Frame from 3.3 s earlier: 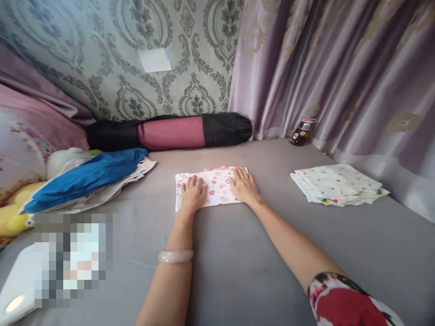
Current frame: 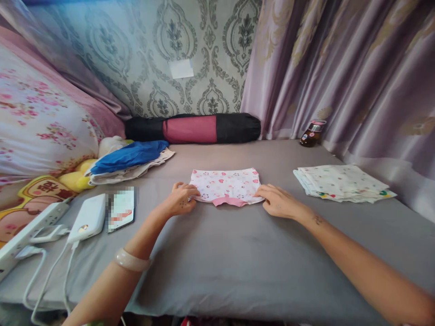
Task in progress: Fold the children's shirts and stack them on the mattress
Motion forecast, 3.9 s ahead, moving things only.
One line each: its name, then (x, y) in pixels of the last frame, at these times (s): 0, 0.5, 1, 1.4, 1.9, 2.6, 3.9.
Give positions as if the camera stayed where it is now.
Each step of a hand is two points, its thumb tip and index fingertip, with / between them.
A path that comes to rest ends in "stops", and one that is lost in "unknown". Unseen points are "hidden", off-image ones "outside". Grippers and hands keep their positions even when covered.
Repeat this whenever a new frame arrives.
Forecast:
left hand: (193, 200)/(200, 198) (222, 180)/(222, 174) (223, 180)/(223, 175) (218, 179)/(214, 175) (207, 177)/(201, 175) (228, 189)/(224, 181) (202, 182)/(202, 180)
right hand: (267, 200)/(255, 199) (227, 183)/(225, 173) (227, 181)/(223, 174) (230, 179)/(230, 173) (242, 175)/(249, 171) (231, 188)/(231, 178) (236, 178)/(236, 172)

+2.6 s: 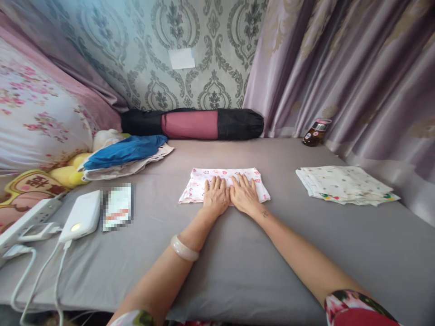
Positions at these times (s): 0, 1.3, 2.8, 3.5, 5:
left hand: (229, 188)/(225, 180) (202, 180)/(202, 178) (189, 182)/(192, 176) (181, 181)/(185, 174) (184, 180)/(188, 172)
right hand: (232, 188)/(232, 177) (237, 177)/(237, 170) (206, 180)/(208, 172) (198, 180)/(201, 172) (199, 183)/(198, 173)

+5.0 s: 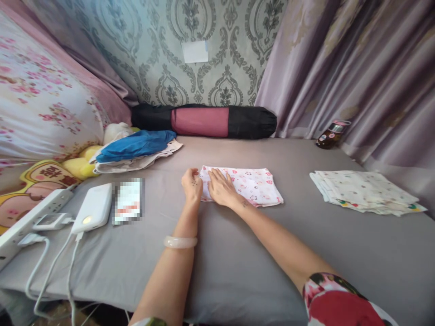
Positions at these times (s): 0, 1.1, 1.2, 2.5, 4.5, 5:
white and pink patterned children's shirt: (241, 186) (241, 186) (241, 186) (241, 186) (246, 190) (315, 182)
left hand: (194, 178)/(198, 170) (235, 188)/(232, 178) (234, 188)/(233, 179) (216, 177)/(211, 171) unknown
right hand: (210, 182)/(208, 171) (240, 182)/(239, 172) (240, 183)/(238, 174) (251, 176)/(255, 169) (267, 181)/(276, 184) (320, 173)/(332, 176)

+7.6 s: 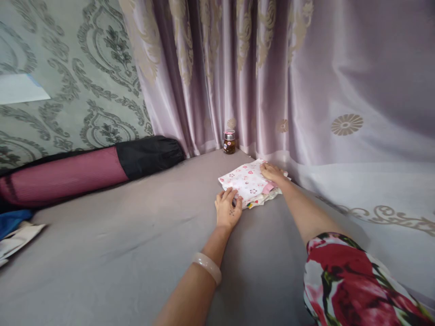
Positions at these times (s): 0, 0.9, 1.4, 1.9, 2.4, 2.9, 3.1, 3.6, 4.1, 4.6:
blue Pepsi T-shirt: (12, 222) (12, 222) (12, 222) (12, 222) (12, 222) (12, 222) outside outside (28, 246) (104, 245)
left hand: (240, 198)/(239, 191) (238, 199)/(237, 193) (220, 200)/(220, 193) (136, 238)/(144, 235) outside outside outside outside outside (92, 226)/(105, 223)
right hand: (263, 165)/(261, 166) (245, 170)/(243, 170) (231, 187)/(230, 179) (213, 196)/(211, 180) (152, 249)/(157, 230) (152, 250)/(156, 231) (152, 250)/(156, 232) (151, 251)/(155, 232) (152, 246)/(151, 230) (157, 230)/(154, 225)

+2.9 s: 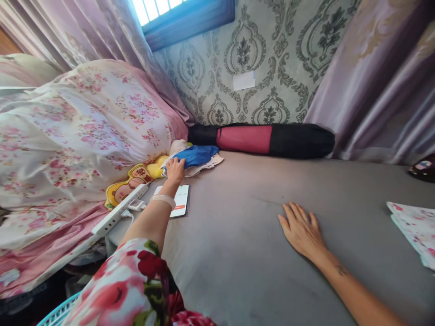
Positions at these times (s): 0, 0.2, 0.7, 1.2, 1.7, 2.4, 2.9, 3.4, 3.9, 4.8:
blue Pepsi T-shirt: (195, 156) (196, 156) (202, 150) (237, 167) (254, 190) (261, 200) (255, 196) (265, 199) (266, 197) (272, 193)
left hand: (182, 168)/(185, 162) (183, 168)/(186, 163) (196, 145)/(199, 143) (240, 151)/(239, 152) (284, 176)/(282, 178) (281, 202)/(282, 191) (281, 200)/(287, 199) (271, 185)/(271, 186) (269, 210)/(268, 202) (256, 183)/(253, 186)
right hand: (282, 218)/(284, 206) (282, 218)/(284, 207) (282, 218)/(283, 206) (287, 215)/(285, 203) (310, 208)/(300, 202) (335, 210)/(329, 212) (286, 202)/(279, 196) (302, 185)/(299, 184) (310, 191)/(307, 192) (312, 193)/(309, 194)

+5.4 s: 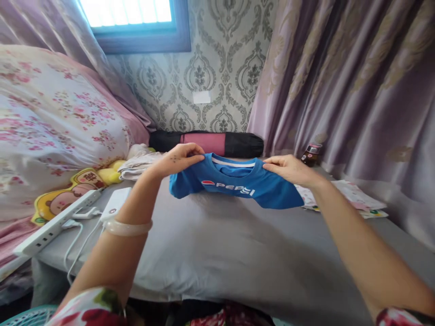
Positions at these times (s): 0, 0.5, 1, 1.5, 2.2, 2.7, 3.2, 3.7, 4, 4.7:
blue Pepsi T-shirt: (231, 184) (232, 166) (237, 151) (239, 153) (238, 148) (235, 162) (233, 216) (231, 225) (230, 223) (230, 210)
left hand: (206, 157)/(204, 158) (206, 117)/(201, 115) unknown
right hand: (262, 165)/(260, 167) (275, 122)/(274, 124) (270, 117)/(271, 120) (272, 114)/(270, 117) (283, 101)/(277, 100) (311, 101)/(299, 101) (274, 126)/(270, 131) (253, 165)/(252, 167) (250, 168)/(249, 170) (243, 166)/(243, 168)

